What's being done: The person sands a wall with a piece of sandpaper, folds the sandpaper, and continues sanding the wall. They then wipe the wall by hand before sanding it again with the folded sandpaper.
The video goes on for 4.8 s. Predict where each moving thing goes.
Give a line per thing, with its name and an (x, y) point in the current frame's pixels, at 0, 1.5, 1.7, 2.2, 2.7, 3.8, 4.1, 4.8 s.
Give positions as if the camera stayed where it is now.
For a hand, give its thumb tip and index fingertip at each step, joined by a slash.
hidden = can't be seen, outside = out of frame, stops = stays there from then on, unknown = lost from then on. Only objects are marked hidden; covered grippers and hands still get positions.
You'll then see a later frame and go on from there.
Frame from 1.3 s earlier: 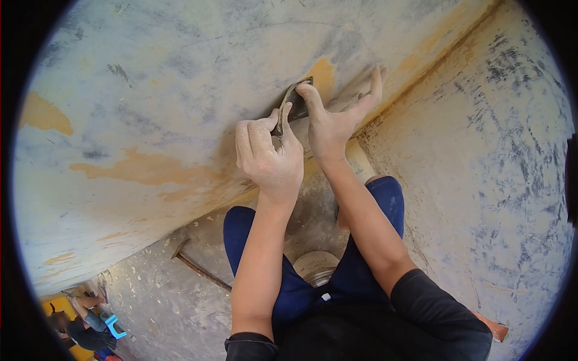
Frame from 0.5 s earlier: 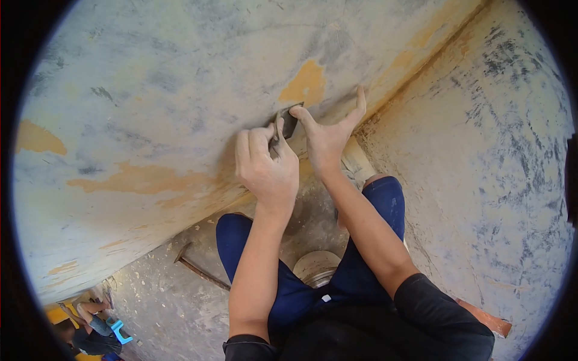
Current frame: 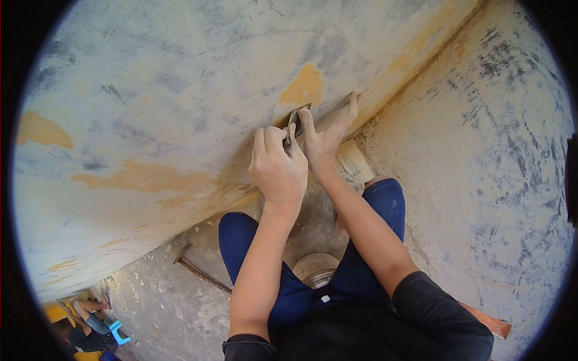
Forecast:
folded dark sandpaper: (294, 125) (291, 140) (288, 132) (289, 128) (291, 125) (292, 126) (293, 130) (296, 137)
left hand: (291, 128)/(283, 139) (293, 147)/(287, 161) (289, 142)/(282, 156) (287, 139)/(281, 152) (284, 129)/(278, 144) (284, 125)/(275, 138) (285, 128)/(276, 141) (290, 130)/(277, 150)
right hand: (296, 111)/(354, 94) (297, 126)/(289, 134) (297, 125)/(289, 135) (298, 128)/(291, 134) (304, 123)/(298, 132) (305, 119)/(300, 129) (309, 121)/(306, 132) (310, 120)/(310, 135)

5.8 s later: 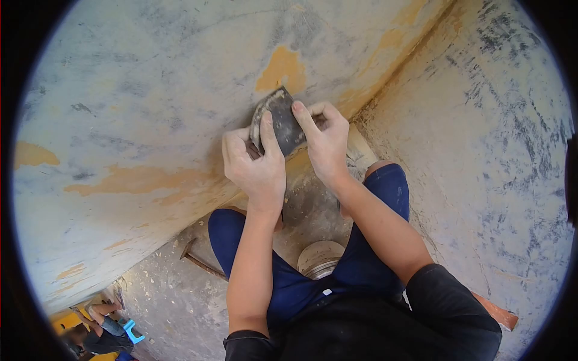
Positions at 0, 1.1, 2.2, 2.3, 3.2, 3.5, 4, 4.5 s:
folded dark sandpaper: (280, 122) (271, 122) (279, 107) (278, 106) (283, 106) (274, 97) (270, 90) (266, 92)
left hand: (269, 116)/(258, 139) (260, 118)/(251, 141) (275, 111)/(262, 127) (275, 109)/(263, 125) (272, 106)/(265, 125) (265, 102)/(256, 119) (264, 96)/(256, 117) (258, 97)/(251, 120)
right hand: (294, 102)/(301, 118) (284, 101)/(293, 118) (289, 100)/(334, 80) (286, 97)/(346, 70) (287, 93)/(353, 72) (277, 86)/(354, 65) (281, 75)/(356, 58) (281, 76)/(356, 56)

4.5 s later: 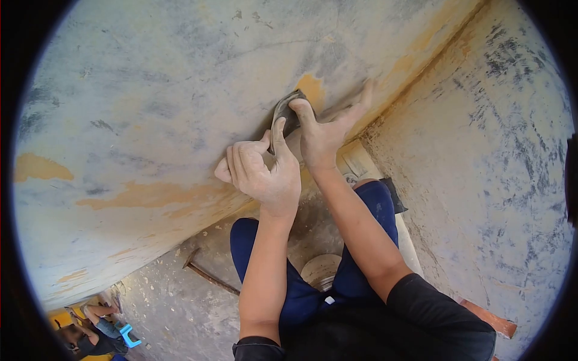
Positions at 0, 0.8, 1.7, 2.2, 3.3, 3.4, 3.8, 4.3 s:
folded dark sandpaper: (286, 115) (301, 121) (293, 131) (295, 128) (290, 124) (267, 121) (288, 121) (275, 121)
left hand: (279, 120)/(272, 143) (296, 127)/(289, 148) (288, 136)/(283, 154) (292, 135)/(284, 153) (281, 131)/(274, 150) (264, 131)/(258, 151) (278, 131)/(271, 151) (268, 133)/(263, 155)
right hand: (300, 99)/(372, 82) (302, 109)/(368, 103) (291, 120)/(356, 104) (298, 116)/(361, 103) (291, 109)/(362, 94) (272, 103)/(367, 69) (290, 107)/(362, 89) (277, 106)/(363, 77)

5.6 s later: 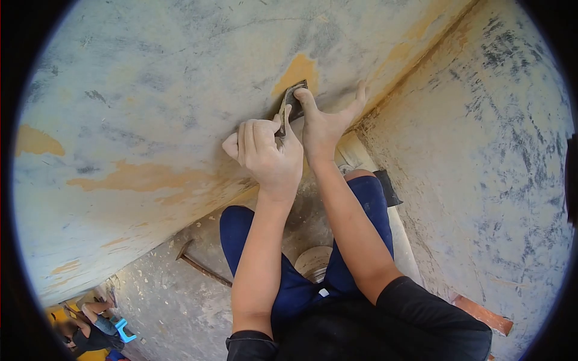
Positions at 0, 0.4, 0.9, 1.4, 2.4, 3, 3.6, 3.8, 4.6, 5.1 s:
folded dark sandpaper: (292, 104) (281, 102) (288, 102) (294, 102) (284, 106) (278, 107) (279, 109) (273, 92) (275, 110) (274, 106)
left hand: (286, 109)/(276, 128) (272, 110)/(264, 128) (281, 108)/(274, 126) (288, 107)/(280, 125) (277, 110)/(269, 126) (271, 110)/(263, 132) (273, 111)/(265, 135) (265, 98)/(257, 122) (264, 118)/(258, 139) (265, 116)/(258, 138)
right hand: (292, 93)/(363, 78) (287, 88)/(363, 69) (287, 88)/(368, 67) (298, 91)/(367, 79) (286, 94)/(356, 76) (280, 96)/(351, 75) (286, 96)/(354, 79) (276, 78)/(352, 61) (278, 98)/(358, 64) (274, 94)/(360, 57)

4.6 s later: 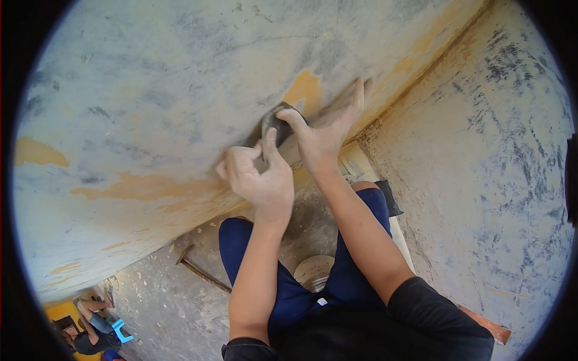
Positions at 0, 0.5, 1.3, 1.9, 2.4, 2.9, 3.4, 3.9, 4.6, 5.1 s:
folded dark sandpaper: (279, 125) (277, 121) (271, 116) (253, 120) (253, 120) (257, 121) (262, 115) (272, 113) (265, 116) (272, 112)
left hand: (268, 132)/(261, 153) (269, 130)/(261, 152) (261, 127)/(254, 152) (248, 129)/(241, 154) (248, 130)/(245, 154) (249, 127)/(244, 153) (251, 123)/(245, 147) (261, 121)/(255, 147) (254, 123)/(249, 149) (263, 121)/(256, 144)
right hand: (282, 111)/(362, 79) (278, 108)/(364, 72) (273, 103)/(366, 66) (255, 104)/(360, 58) (256, 104)/(361, 59) (258, 105)/(361, 59) (270, 98)/(366, 60) (274, 98)/(372, 62) (271, 103)/(365, 65) (278, 99)/(371, 62)

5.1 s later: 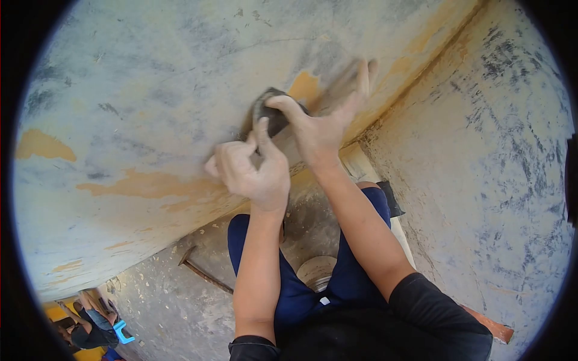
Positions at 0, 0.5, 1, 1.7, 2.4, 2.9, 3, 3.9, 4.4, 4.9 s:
folded dark sandpaper: (273, 112) (279, 110) (268, 118) (319, 102) (316, 110) (312, 110) (311, 104) (314, 107) stops
left hand: (264, 121)/(258, 143) (268, 117)/(264, 143) (260, 123)/(256, 146) (306, 109)/(302, 126) (307, 118)/(308, 132) (308, 117)/(301, 133) (302, 110)/(295, 133) (310, 115)/(301, 130) stops
right hand: (279, 100)/(368, 62) (286, 97)/(370, 65) (276, 103)/(363, 67) (321, 91)/(395, 74) (319, 99)/(377, 95) (315, 100)/(375, 95) (316, 87)/(379, 82) (314, 96)/(376, 89) (314, 95)/(378, 86) (313, 97)/(372, 90)

